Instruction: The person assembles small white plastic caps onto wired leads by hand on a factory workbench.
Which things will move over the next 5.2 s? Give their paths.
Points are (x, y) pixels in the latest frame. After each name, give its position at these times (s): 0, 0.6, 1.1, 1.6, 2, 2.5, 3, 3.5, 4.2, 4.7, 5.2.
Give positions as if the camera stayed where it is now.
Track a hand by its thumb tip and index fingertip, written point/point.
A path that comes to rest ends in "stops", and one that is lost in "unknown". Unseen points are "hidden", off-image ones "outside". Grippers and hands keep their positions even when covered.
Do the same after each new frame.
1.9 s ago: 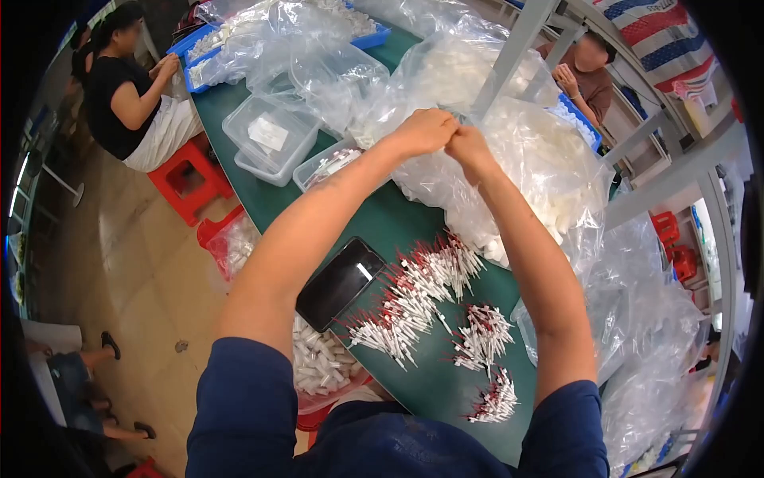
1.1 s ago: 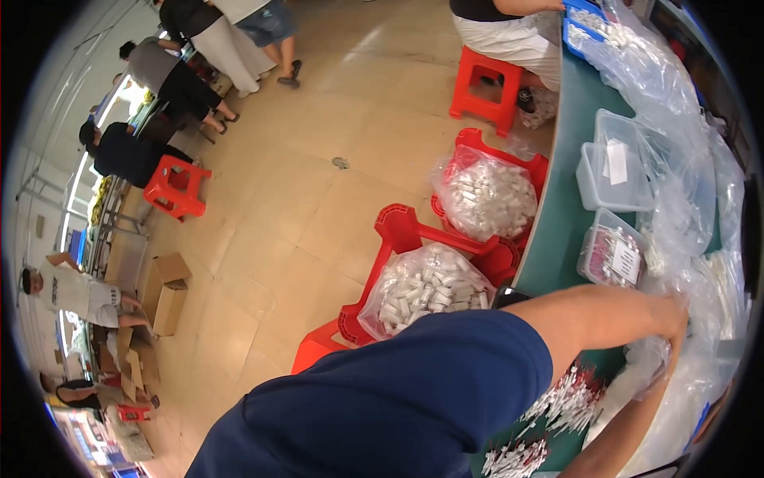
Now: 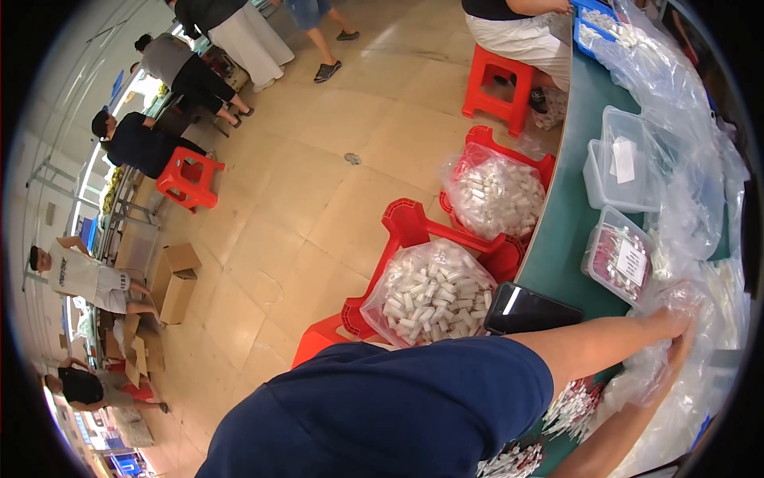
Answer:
left hand: (693, 307)/(694, 313) (705, 287)/(699, 273) (702, 366)/(697, 371) outside outside outside outside outside (433, 469)/outside outside outside
right hand: (695, 311)/(690, 301) (702, 268)/(697, 261) (699, 398)/(706, 395) outside outside outside outside outside outside outside outside

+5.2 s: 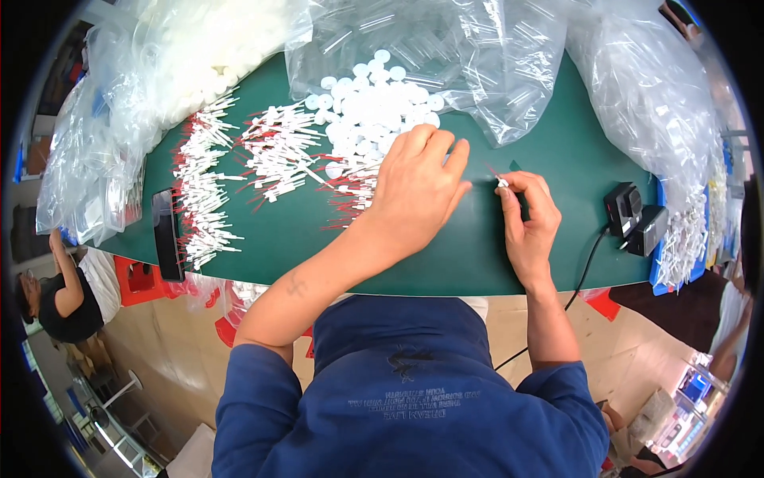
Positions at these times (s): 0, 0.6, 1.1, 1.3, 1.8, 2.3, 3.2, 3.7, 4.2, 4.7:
white plastic cap: hidden (429, 173) (410, 185) (409, 189) (421, 212) (426, 217) (578, 132) stops
white lead with red wire: (503, 183) (482, 193) (446, 203) (445, 205) (432, 215) (431, 219) (573, 137) stops
white plastic cap: hidden hidden hidden hidden hidden hidden (422, 174) (406, 161) (409, 192) (406, 196)
white lead with red wire: hidden hidden hidden hidden hidden hidden hidden (457, 208) (444, 203) (441, 206)
left hand: (455, 182)/(462, 153) (428, 167)/(428, 159) (399, 190)/(412, 161) (403, 197)/(412, 168) (412, 217)/(422, 195) (417, 226)/(428, 206) (410, 181)/(420, 167) (413, 169)/(409, 159) (403, 195)/(416, 172) (407, 208)/(416, 178)
right hand: (503, 189)/(505, 180) (487, 197)/(488, 188) (454, 209)/(454, 197) (453, 211)/(454, 201) (443, 217)/(443, 210) (435, 220)/(434, 215) (405, 222)/(401, 210) (465, 214)/(462, 203) (458, 206)/(452, 195) (456, 212)/(451, 198)

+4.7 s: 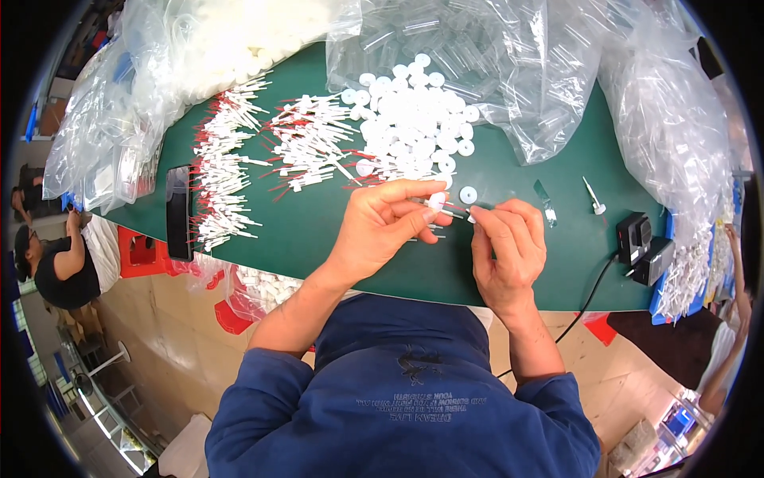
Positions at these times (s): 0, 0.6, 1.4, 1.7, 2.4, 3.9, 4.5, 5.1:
white plastic cap: (436, 202) (446, 222) (527, 185) (590, 174) stops
white lead with red wire: (469, 216) (457, 226) (533, 190) (580, 177) stops
white plastic cap: (468, 195) (468, 195) (468, 195) (468, 195) (473, 193) (453, 211) (460, 224) (453, 224)
white lead with red wire: hidden hidden hidden (397, 238) (507, 240) (481, 229) (469, 230) (456, 229)
left hand: (433, 214)/(444, 185) (439, 227)/(457, 206) (400, 186)/(403, 155) (420, 171)/(428, 155) (465, 199)/(476, 179) (450, 217)/(464, 191) (453, 226)/(466, 210) (447, 233)/(460, 214)
right hand: (479, 223)/(478, 210) (465, 229)/(466, 221) (528, 200)/(531, 189) (416, 251)/(414, 240) (510, 248)/(509, 238) (494, 237)/(490, 223) (477, 232)/(481, 228) (462, 230)/(468, 226)

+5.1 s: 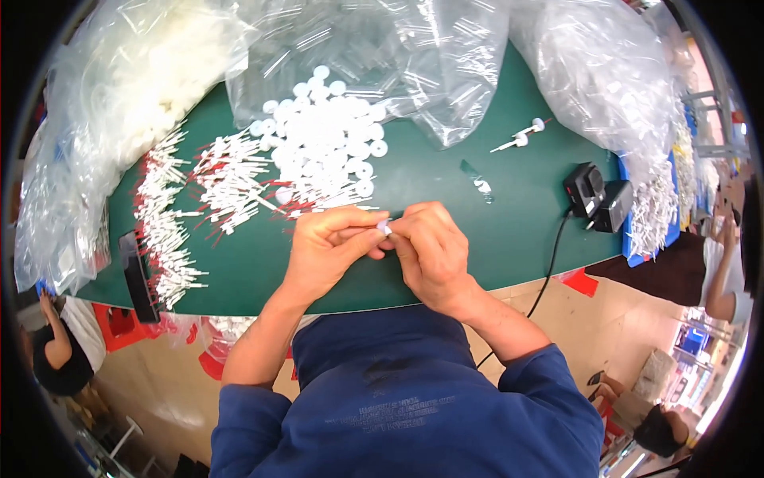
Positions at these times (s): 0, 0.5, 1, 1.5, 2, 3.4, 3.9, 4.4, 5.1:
white plastic cap: (383, 227) (457, 163) stops
white lead with red wire: (389, 231) (472, 165) stops
white plastic cap: hidden hidden hidden (369, 165) (349, 204) (381, 215) (460, 146) stops
white lead with red wire: hidden (349, 250) (376, 248) (414, 207) (392, 217) (384, 218) (473, 152) stops
white plastic cap: hidden hidden hidden hidden hidden hidden (324, 164) (324, 207) (347, 217)
white lead with red wire: hidden hidden hidden hidden hidden hidden (368, 223) (394, 219) (388, 223)
left hand: (380, 237)/(389, 215) (305, 213)/(297, 183) (370, 199)/(370, 186) (355, 192)/(360, 168) (330, 200)/(350, 186) (368, 223)/(372, 203) (329, 164)/(320, 151) (317, 214)/(328, 190) (343, 225)/(350, 199)
right hand: (395, 230)/(396, 225) (420, 226)/(411, 210) (392, 252)/(389, 244) (423, 211)/(415, 199) (408, 222)/(398, 206) (391, 216)/(390, 213) (390, 223)/(383, 216) (410, 222)/(408, 218) (407, 227)/(396, 213)

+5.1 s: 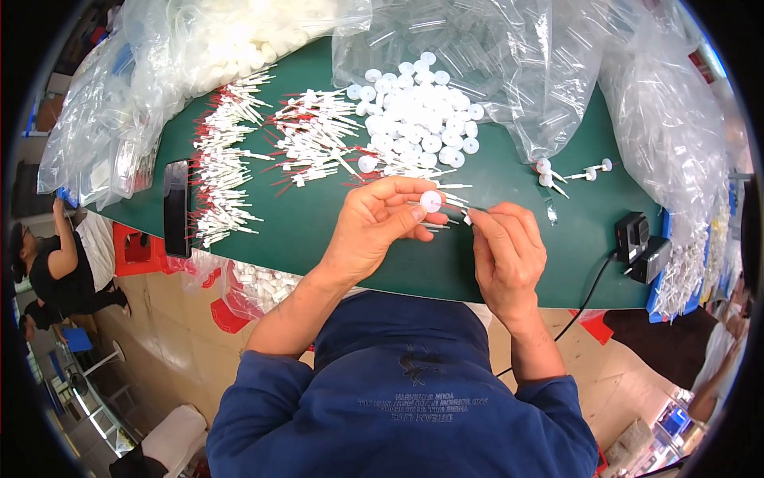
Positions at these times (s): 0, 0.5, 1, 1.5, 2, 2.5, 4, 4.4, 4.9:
white plastic cap: (430, 202) (443, 216) (448, 224) (509, 193) (550, 166) stops
white lead with red wire: (467, 217) (458, 223) (454, 228) (516, 195) (561, 171) (561, 171) (561, 171) (561, 171) hidden
white plastic cap: hidden hidden hidden hidden (437, 138) (373, 188) (435, 224) (439, 228) (520, 207)
white lead with red wire: hidden hidden hidden hidden (404, 227) (443, 224) (445, 226) (445, 231) (517, 210)
left hand: (423, 208)/(434, 186) (436, 222)/(445, 198) (437, 226)/(450, 211) (451, 198)/(456, 170) (441, 145)/(441, 130) (366, 188)/(381, 167) (428, 230)/(439, 212) (432, 235)/(446, 216) (453, 168)/(458, 159)
right hand: (478, 227)/(476, 210) (466, 231)/(466, 217) (460, 231)/(461, 223) (516, 202)/(520, 194) (420, 245)/(417, 236) (449, 234)/(453, 225) (454, 231)/(455, 225) (447, 231)/(449, 227) (498, 206)/(498, 198)

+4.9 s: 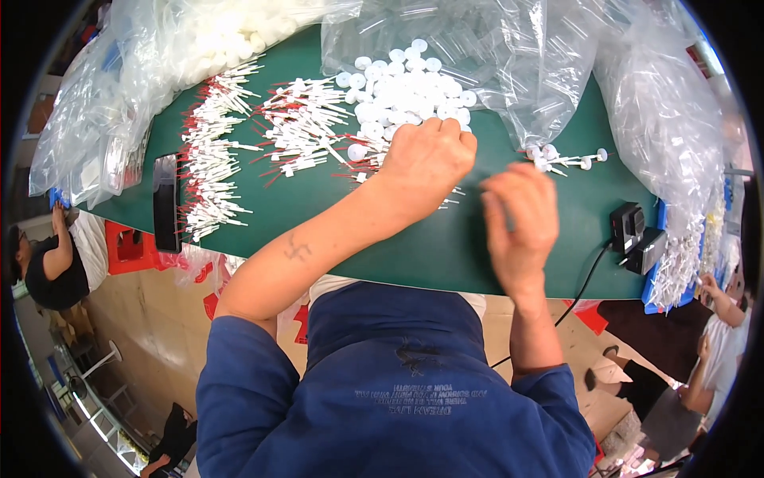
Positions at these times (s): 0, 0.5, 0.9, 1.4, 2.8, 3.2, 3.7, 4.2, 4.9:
white plastic cap: (518, 193) (590, 174) stops
white lead with red wire: (513, 197) (579, 177) stops
white plastic cap: hidden (451, 146) (355, 164) (386, 201) (419, 220) (542, 163) (573, 188) stops
white lead with red wire: hidden (420, 214) (421, 218) (429, 213) (427, 222) (553, 172) (565, 190) stops
white plastic cap: hidden hidden (465, 152) (465, 152) (465, 152) (465, 153) (409, 128) (392, 202) (400, 206)
white lead with red wire: hidden hidden hidden hidden hidden hidden (402, 204) (445, 215) (431, 221)
left hand: (446, 156)/(452, 146) (441, 152)/(443, 145) (362, 166)/(374, 148) (391, 205)/(408, 177) (416, 224)/(432, 208) (464, 165)/(471, 142) (409, 143)/(417, 124) (381, 205)/(393, 187) (390, 212)/(400, 190)
right hand: (493, 195)/(493, 186) (437, 219)/(435, 211) (437, 223)/(439, 216) (442, 220)/(440, 207) (437, 221)/(435, 219) (548, 179)/(556, 161) (417, 216)/(414, 207) (449, 222)/(449, 213) (442, 234)/(439, 218)

